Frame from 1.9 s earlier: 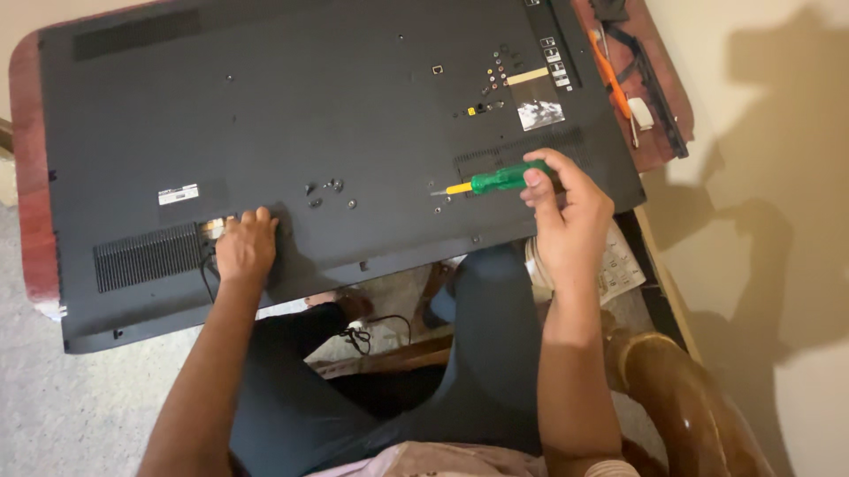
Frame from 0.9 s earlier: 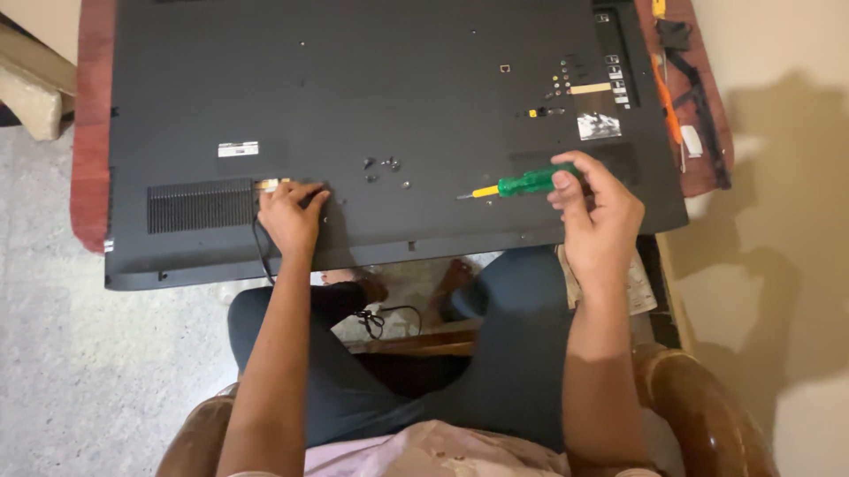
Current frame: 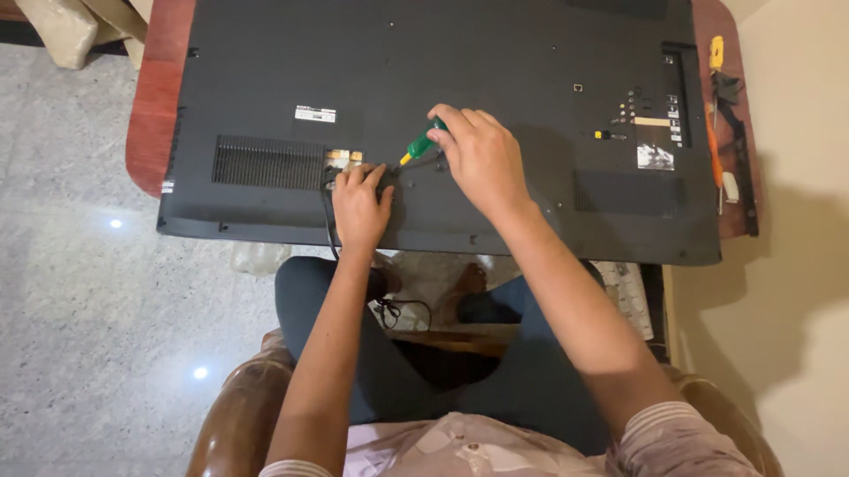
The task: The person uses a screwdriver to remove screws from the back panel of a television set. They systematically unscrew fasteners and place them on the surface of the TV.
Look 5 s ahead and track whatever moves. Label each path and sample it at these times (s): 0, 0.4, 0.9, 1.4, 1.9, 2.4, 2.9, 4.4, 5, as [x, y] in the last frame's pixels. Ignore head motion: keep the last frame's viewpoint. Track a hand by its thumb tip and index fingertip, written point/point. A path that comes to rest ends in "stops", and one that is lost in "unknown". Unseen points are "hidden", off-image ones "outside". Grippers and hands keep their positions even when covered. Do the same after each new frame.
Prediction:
green and yellow screwdriver: [417, 148] [417, 144] [398, 154] [412, 156] [425, 158] [437, 160] [520, 186] [547, 169] [545, 173]
left hand: [388, 190]/[382, 166] [388, 190]/[381, 166] [393, 189]/[378, 158] [406, 140]/[399, 120] [407, 140]/[397, 137] [448, 166]/[445, 142] [378, 191]/[368, 157] [406, 189]/[410, 176] [389, 197]/[386, 184]
right hand: [430, 132]/[435, 115] [425, 126]/[431, 108] [378, 118]/[398, 112] [385, 131]/[394, 111] [397, 126]/[404, 127] [437, 150]/[458, 152] [553, 195]/[538, 226] [566, 191]/[548, 197] [566, 187]/[549, 199]

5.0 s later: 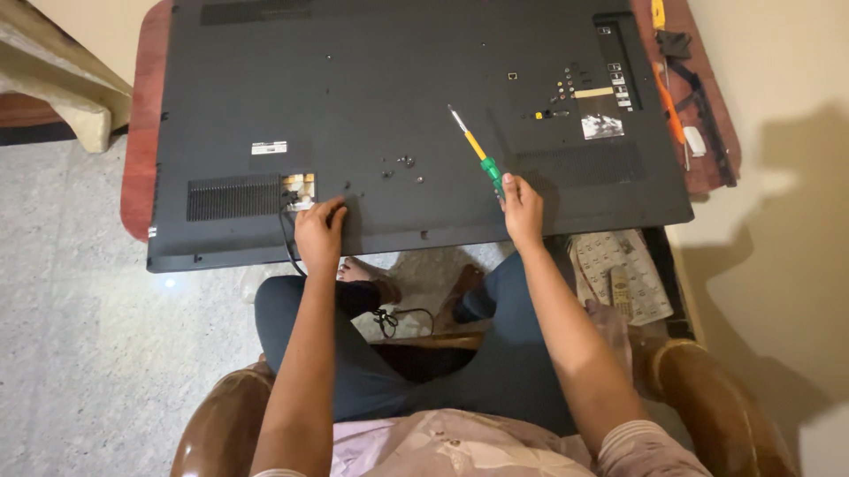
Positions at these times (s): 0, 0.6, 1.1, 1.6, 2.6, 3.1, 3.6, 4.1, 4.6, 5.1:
green and yellow screwdriver: [486, 162] [485, 163] [483, 163] [483, 164] [482, 166] [481, 166] [438, 172] [338, 180] [329, 182] [325, 176]
left hand: [344, 209]/[339, 199] [347, 210]/[337, 198] [346, 210]/[341, 200] [348, 212]/[336, 207] [331, 200]/[324, 192] [331, 208]/[320, 193] [334, 206]/[323, 200] stops
right hand: [506, 171]/[498, 186] [505, 170]/[497, 188] [504, 171]/[498, 193] [504, 172]/[498, 192] [503, 173]/[497, 191] [502, 172]/[497, 191] [458, 176]/[466, 164] [355, 181]/[340, 171] [340, 184]/[329, 177] [336, 176]/[321, 168]

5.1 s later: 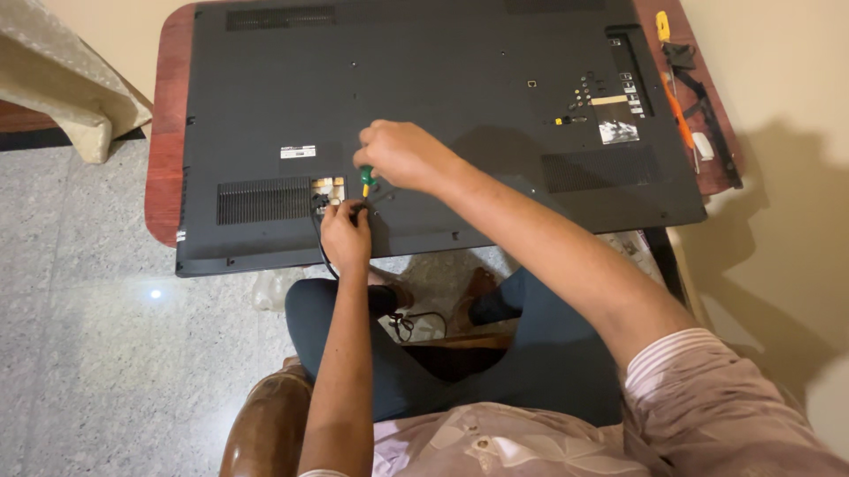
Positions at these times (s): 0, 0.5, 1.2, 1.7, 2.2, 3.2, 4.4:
green and yellow screwdriver: [366, 178] [361, 187] [370, 178] [380, 177] [359, 186] [361, 183] [340, 181]
left hand: [363, 208]/[357, 203] [363, 208]/[358, 201] [365, 208]/[357, 201] [364, 208]/[358, 203] [361, 208]/[358, 200] [366, 198]/[358, 188] [360, 180]/[351, 165]
right hand: [376, 178]/[363, 170] [363, 184]/[362, 171] [382, 166]/[371, 170] [388, 178]/[379, 168] [353, 175]/[347, 167] [343, 165]/[352, 154] [347, 171]/[343, 164]

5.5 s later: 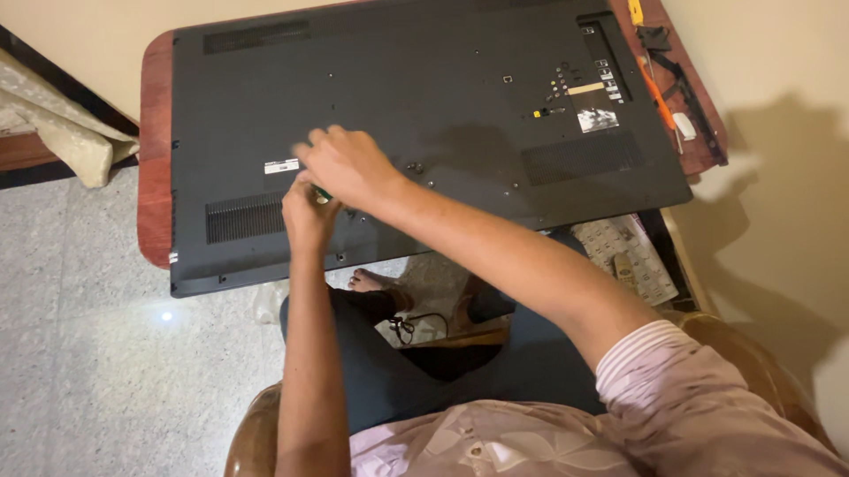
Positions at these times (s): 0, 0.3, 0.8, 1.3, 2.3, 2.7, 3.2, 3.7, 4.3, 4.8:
green and yellow screwdriver: [322, 193] [320, 190] [323, 190] [345, 186] [550, 181] [570, 189] [561, 195] [557, 200] [560, 205] [568, 204]
left hand: [345, 190]/[329, 181] [343, 192]/[326, 183] [338, 186]/[324, 173] [353, 210]/[337, 189] [365, 214]/[359, 205] [397, 234]/[386, 224] [337, 217]/[330, 211] [358, 222]/[354, 213] stops
right hand: [305, 178]/[308, 166] [310, 175]/[332, 171] [312, 174]/[316, 154] [327, 170]/[340, 154] [597, 168]/[593, 167] [624, 180]/[614, 181] [610, 186]/[602, 186] [608, 190]/[600, 189] [611, 196]/[603, 195] [621, 198]/[614, 196]

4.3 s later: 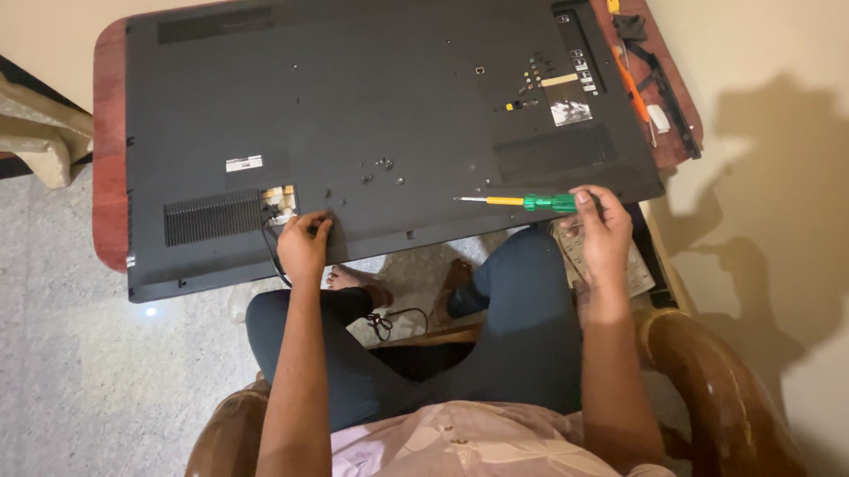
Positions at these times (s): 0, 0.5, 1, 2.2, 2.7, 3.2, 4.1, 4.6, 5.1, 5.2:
green and yellow screwdriver: [529, 203] [537, 202] [575, 193] [619, 212] [618, 213] [622, 215] [614, 212] [611, 205] [522, 142] [517, 145]
left hand: [328, 223]/[319, 213] [328, 222]/[320, 216] [343, 207]/[332, 202] [472, 194]/[469, 185] [474, 189]/[471, 180] [467, 169]/[465, 161] stops
right hand: [580, 194]/[572, 192] [590, 196]/[583, 193] [634, 195]/[626, 192] [678, 223]/[666, 220] [678, 223]/[666, 220] [681, 226]/[670, 223] [672, 220]/[661, 220] [665, 213]/[659, 209] [536, 142]/[542, 128] [528, 144]/[533, 130]

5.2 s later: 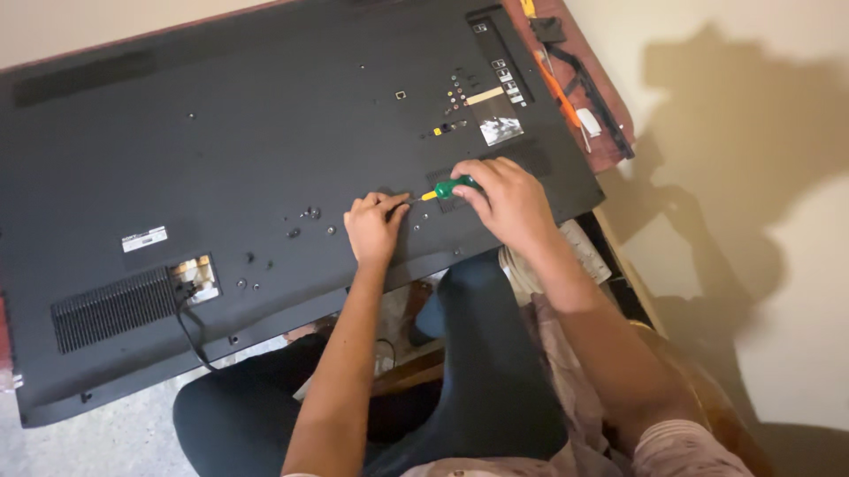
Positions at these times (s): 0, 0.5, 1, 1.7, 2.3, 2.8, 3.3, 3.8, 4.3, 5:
green and yellow screwdriver: [443, 191] [432, 189] [420, 192] [420, 187] [412, 187] [416, 183] [415, 183] [409, 180] [419, 185] [413, 176]
right hand: [454, 188]/[458, 173] [439, 190]/[447, 173] [428, 194]/[432, 171] [416, 173]/[452, 164] [408, 173]/[417, 153] [416, 175]/[412, 145] [401, 168]/[395, 150] [405, 181]/[390, 165] [421, 186]/[412, 176] [415, 156]/[420, 148]

